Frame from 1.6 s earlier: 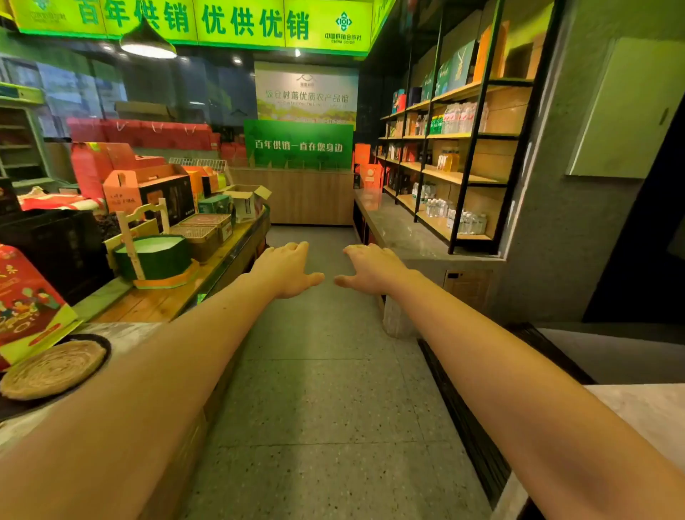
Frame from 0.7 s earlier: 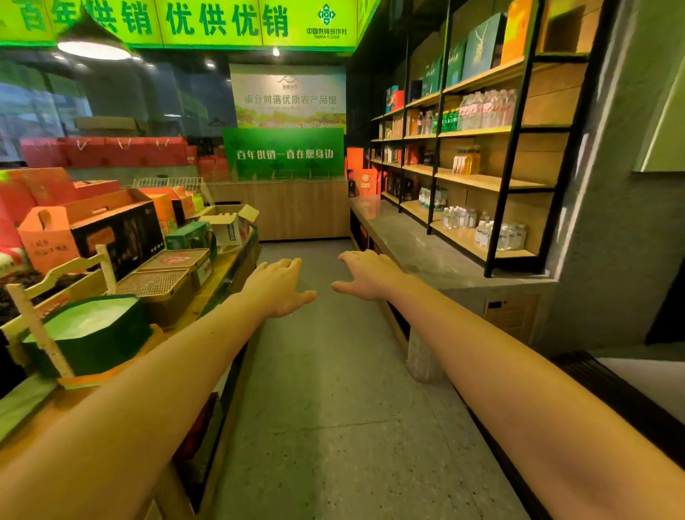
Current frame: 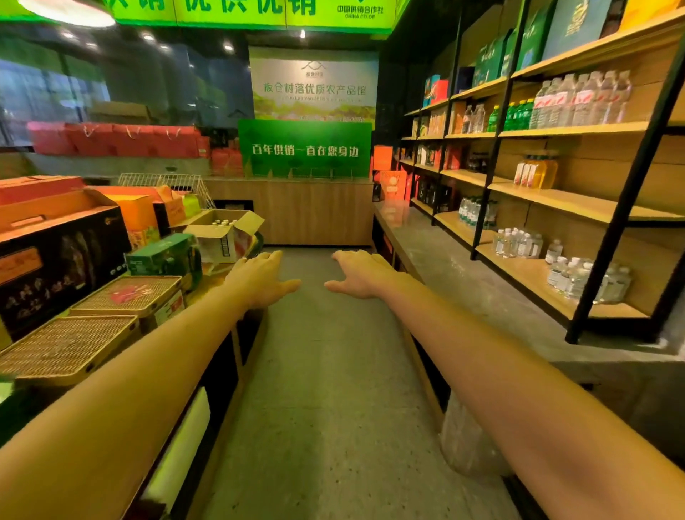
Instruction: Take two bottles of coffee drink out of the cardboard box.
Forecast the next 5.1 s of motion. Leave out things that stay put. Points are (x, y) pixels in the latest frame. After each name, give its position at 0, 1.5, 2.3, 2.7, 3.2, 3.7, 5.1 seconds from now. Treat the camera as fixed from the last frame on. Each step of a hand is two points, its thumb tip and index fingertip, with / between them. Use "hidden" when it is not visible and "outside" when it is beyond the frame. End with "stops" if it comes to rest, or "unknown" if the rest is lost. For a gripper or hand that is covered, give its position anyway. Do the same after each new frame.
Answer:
brown Nescafe coffee bottle: hidden hidden hidden (202, 240) (202, 240) (202, 240) (210, 205)
brown Nescafe coffee bottle: hidden hidden hidden (206, 237) (206, 237) (206, 237) (212, 206)
left hand: (302, 279)/(280, 249) (309, 187)/(302, 180) (255, 184)/(248, 177) (227, 192)/(215, 188) (214, 215)/(201, 214) (206, 232)/(198, 235) (212, 202)/(206, 199)
right hand: (325, 284)/(336, 259) (314, 187)/(316, 180) (257, 184)/(256, 178) (229, 192)/(224, 189) (217, 214)/(207, 212) (208, 231)/(201, 231) (212, 204)/(208, 202)

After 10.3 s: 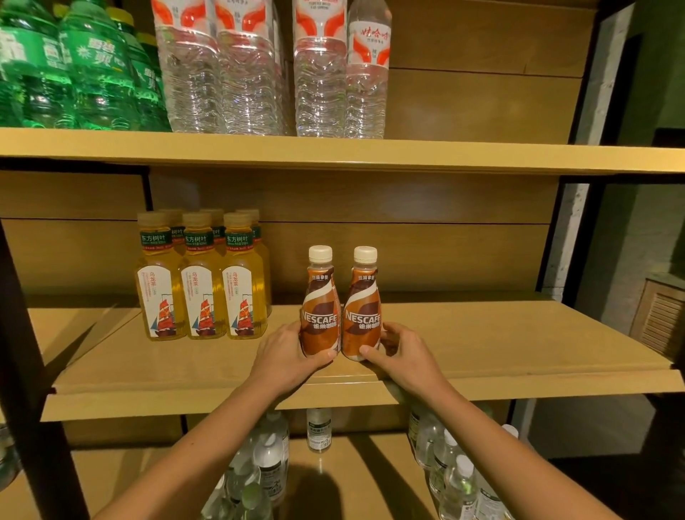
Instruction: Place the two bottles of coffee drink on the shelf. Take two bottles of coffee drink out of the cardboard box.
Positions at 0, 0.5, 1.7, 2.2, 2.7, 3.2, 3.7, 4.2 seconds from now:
left hand: (338, 349)/(316, 324) (334, 332)/(308, 315) (227, 360)/(206, 314) unknown
right hand: (357, 348)/(373, 324) (352, 336)/(371, 334) (241, 355)/(253, 316) unknown

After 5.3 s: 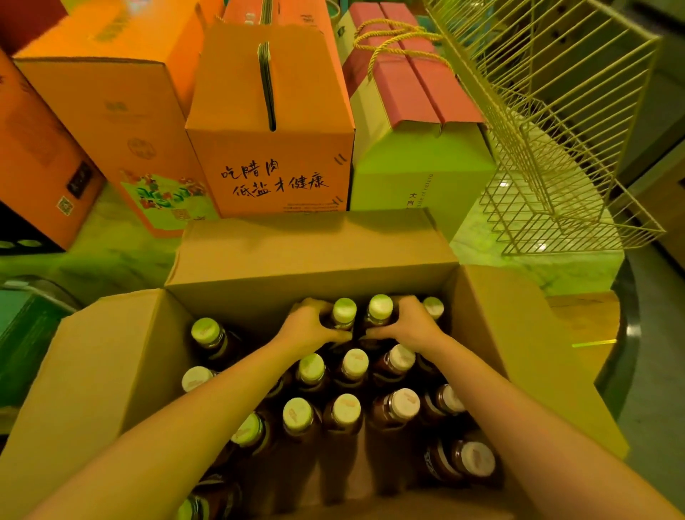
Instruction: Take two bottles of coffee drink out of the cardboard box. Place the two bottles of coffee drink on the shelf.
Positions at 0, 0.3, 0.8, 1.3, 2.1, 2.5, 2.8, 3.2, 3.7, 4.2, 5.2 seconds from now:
brown Nescafe coffee bottle: (341, 324) (337, 306) (451, 182) hidden hidden hidden hidden hidden hidden hidden hidden
brown Nescafe coffee bottle: (376, 321) (384, 302) (565, 180) hidden hidden hidden hidden hidden hidden hidden hidden
left hand: (351, 336)/(341, 323) (355, 305)/(356, 285) (509, 115)/(516, 83) unknown
right hand: (364, 335)/(371, 321) (378, 298)/(379, 279) (568, 131)/(567, 92) unknown

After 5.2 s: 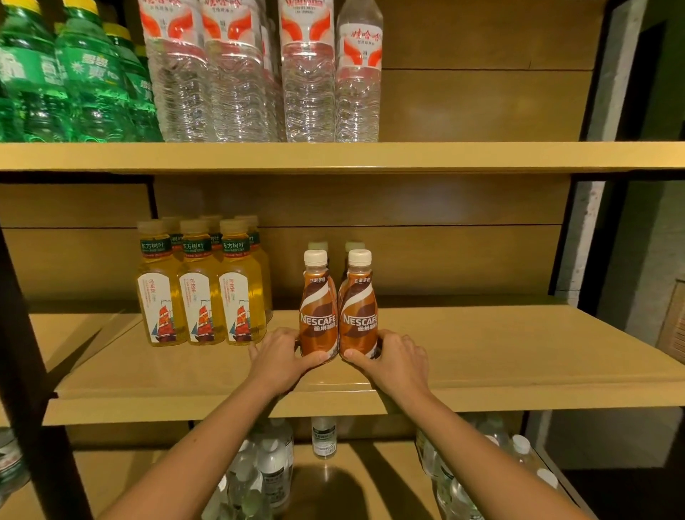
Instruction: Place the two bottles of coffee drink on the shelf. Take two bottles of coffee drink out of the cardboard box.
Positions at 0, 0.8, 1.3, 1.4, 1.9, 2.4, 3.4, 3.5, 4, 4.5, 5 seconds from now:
left hand: (329, 347)/(308, 331) (333, 338)/(306, 342) (335, 334)/(306, 332) (335, 335)/(303, 328) (186, 378)/(135, 334) unknown
right hand: (341, 348)/(364, 341) (341, 336)/(368, 334) (342, 333)/(369, 329) (341, 333)/(369, 327) (193, 391)/(216, 328) unknown

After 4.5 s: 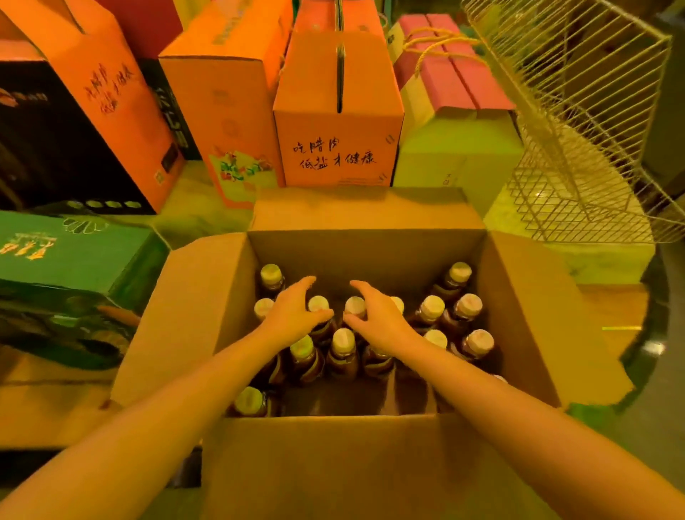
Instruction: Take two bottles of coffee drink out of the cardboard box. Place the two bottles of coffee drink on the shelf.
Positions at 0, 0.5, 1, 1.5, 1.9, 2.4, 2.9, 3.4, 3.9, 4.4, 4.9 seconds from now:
brown Nescafe coffee bottle: (321, 318) (318, 315) (318, 314) (347, 260) (667, 200) hidden hidden hidden hidden hidden hidden
brown Nescafe coffee bottle: (355, 316) (351, 316) (349, 313) (404, 261) outside hidden hidden hidden hidden hidden hidden
left hand: (333, 311)/(313, 277) (329, 328)/(325, 301) (329, 327)/(328, 306) (369, 241)/(368, 211) outside unknown
right hand: (343, 315)/(350, 279) (349, 327)/(343, 305) (343, 324)/(343, 309) (404, 241)/(399, 226) outside unknown

